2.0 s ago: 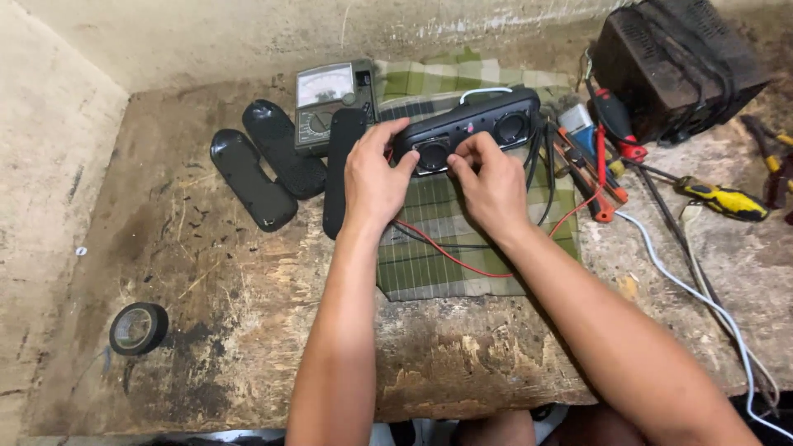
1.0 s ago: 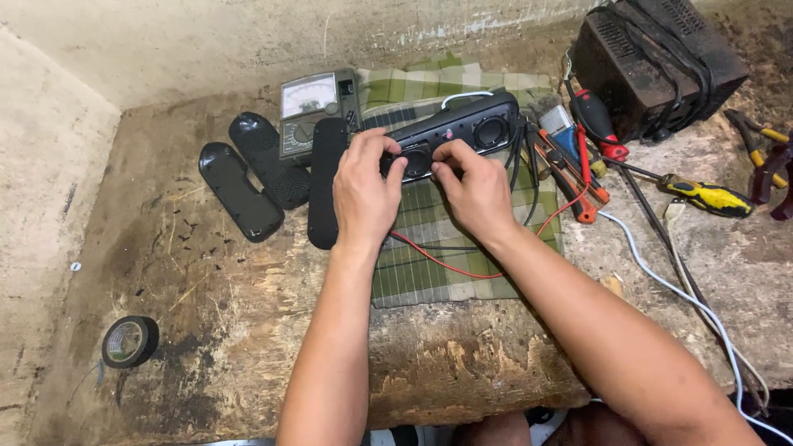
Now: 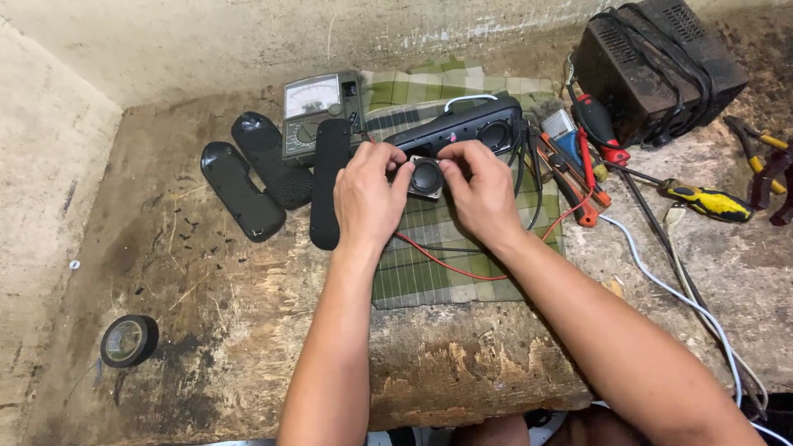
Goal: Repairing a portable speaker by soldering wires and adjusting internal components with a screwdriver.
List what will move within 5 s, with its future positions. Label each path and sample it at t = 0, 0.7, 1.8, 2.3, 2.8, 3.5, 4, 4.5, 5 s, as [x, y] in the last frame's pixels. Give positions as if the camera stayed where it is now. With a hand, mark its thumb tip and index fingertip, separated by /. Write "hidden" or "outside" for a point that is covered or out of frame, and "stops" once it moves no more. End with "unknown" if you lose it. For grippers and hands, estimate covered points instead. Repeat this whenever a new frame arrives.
small round speaker driver: [426, 177] [416, 169] [416, 162] [419, 157] hidden hidden [419, 173] stops
yellow and black screwdriver: [703, 199] [703, 199] [703, 199] [703, 199] [703, 199] hidden hidden [509, 186] [485, 172]
left hand: [411, 168]/[403, 164] [402, 172]/[394, 160] [415, 188]/[394, 124] [423, 181]/[398, 126] [417, 180]/[410, 124] [409, 170]/[397, 137] [223, 267]/[217, 257] [243, 263]/[238, 262] [244, 243]/[240, 243]
right hand: [448, 160]/[442, 155] [442, 176]/[439, 160] [434, 180]/[438, 144] [444, 164]/[436, 145] [449, 164]/[451, 144] unknown

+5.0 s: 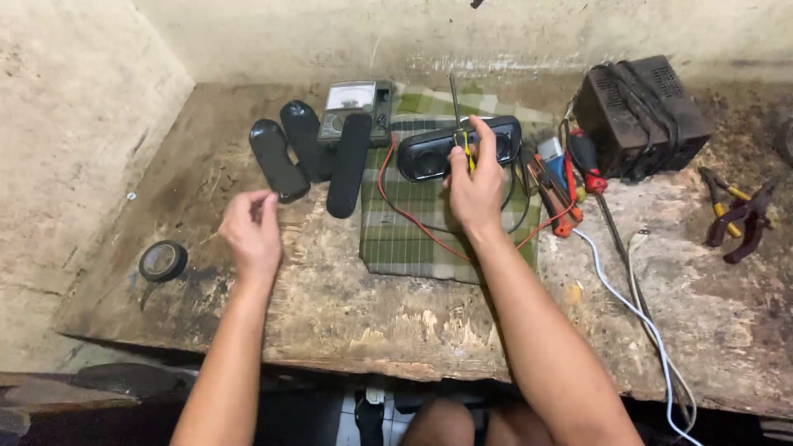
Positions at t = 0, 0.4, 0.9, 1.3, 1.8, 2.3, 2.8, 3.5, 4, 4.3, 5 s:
yellow and black screwdriver: [465, 149] [453, 160] [439, 175] [440, 171] [479, 180] [476, 183] stops
left hand: [276, 192]/[273, 192] [387, 112]/[388, 99] [387, 115]/[396, 109] [398, 114]/[410, 108] [431, 145]/[424, 120] stops
right hand: [464, 148]/[474, 116] [438, 172]/[429, 140] [433, 179]/[420, 154] [436, 177]/[423, 144] [477, 187]/[465, 165] [475, 190]/[464, 170] [472, 189]/[463, 170] stops

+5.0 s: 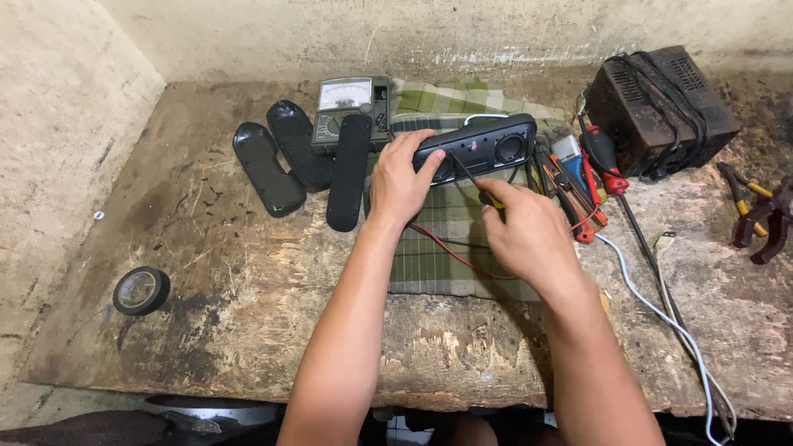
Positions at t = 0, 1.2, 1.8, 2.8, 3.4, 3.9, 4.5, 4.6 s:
yellow and black screwdriver: [491, 198] [482, 204] [484, 221] [484, 223] [489, 227] [483, 228] [502, 189] [501, 195]
left hand: [440, 155]/[434, 133] [443, 154]/[437, 134] [442, 153]/[435, 133] [442, 153]/[434, 135] [442, 153]/[435, 133] [441, 155]/[436, 135] [447, 175]/[435, 133] [448, 181]/[434, 132]
right hand: [488, 208]/[477, 184] [485, 207]/[466, 194] [478, 202]/[473, 191] [465, 175]/[457, 190] [457, 169]/[458, 186] [452, 165]/[454, 180] [490, 185]/[501, 156] [485, 202]/[506, 154]

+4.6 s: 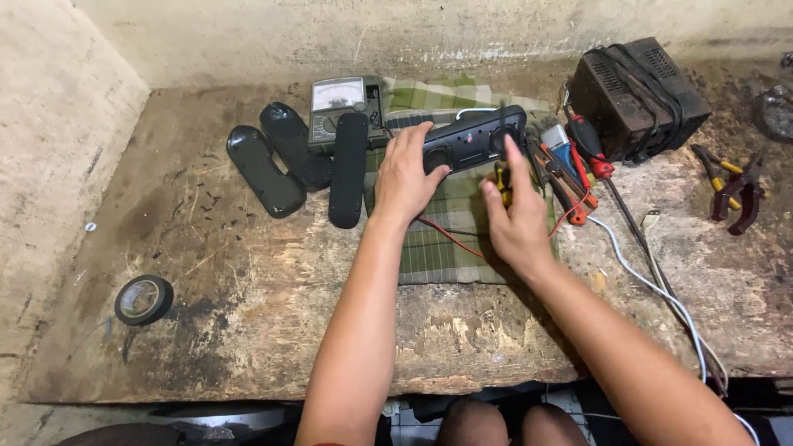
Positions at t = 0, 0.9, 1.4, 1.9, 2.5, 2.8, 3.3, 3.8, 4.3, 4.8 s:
yellow and black screwdriver: [502, 180] [492, 206] [487, 203] [473, 189] [478, 192] [484, 197] [489, 179] [476, 204] [488, 202] [469, 161]
right hand: [487, 188]/[504, 141] [485, 216]/[480, 183] [488, 219]/[480, 185] [486, 224]/[477, 189] [488, 220]/[480, 187] [482, 211]/[475, 182] [485, 191]/[476, 179] [479, 190]/[472, 184] [498, 183]/[478, 180] [471, 170]/[472, 139]

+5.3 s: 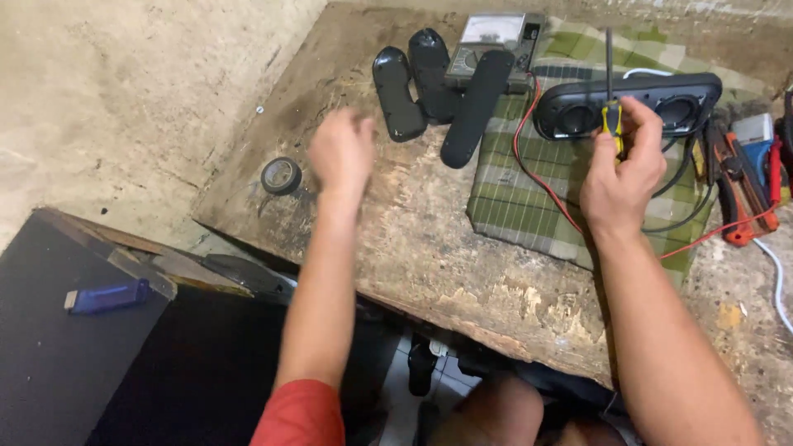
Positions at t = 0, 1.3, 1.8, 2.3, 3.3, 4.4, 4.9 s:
black portable speaker body: [628, 105] hidden hidden [619, 119] [620, 101] stops
yellow and black screwdriver: [612, 126] hidden hidden [596, 152] [578, 170] [572, 161] [566, 181]

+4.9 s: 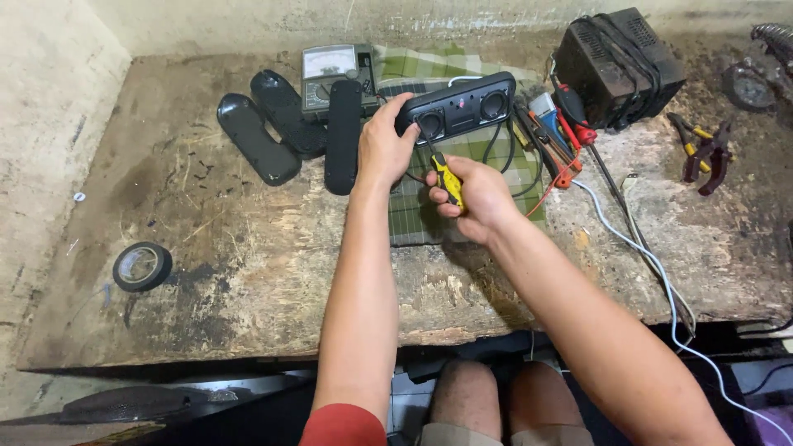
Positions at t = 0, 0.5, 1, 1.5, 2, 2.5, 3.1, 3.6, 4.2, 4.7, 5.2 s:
yellow and black screwdriver: [446, 180] [443, 187] [441, 190] [435, 185] [439, 187] [443, 188] [458, 174] [453, 173] [458, 169] [461, 167] [441, 159]
right hand: [450, 161]/[431, 162] [446, 160]/[437, 170] [441, 162]/[422, 177] [438, 157]/[419, 172] [443, 151]/[430, 172] [431, 158]/[432, 168] [463, 157]/[442, 164] [462, 163]/[442, 161] [465, 158]/[448, 155] [467, 156]/[449, 153] [449, 164]/[444, 149]

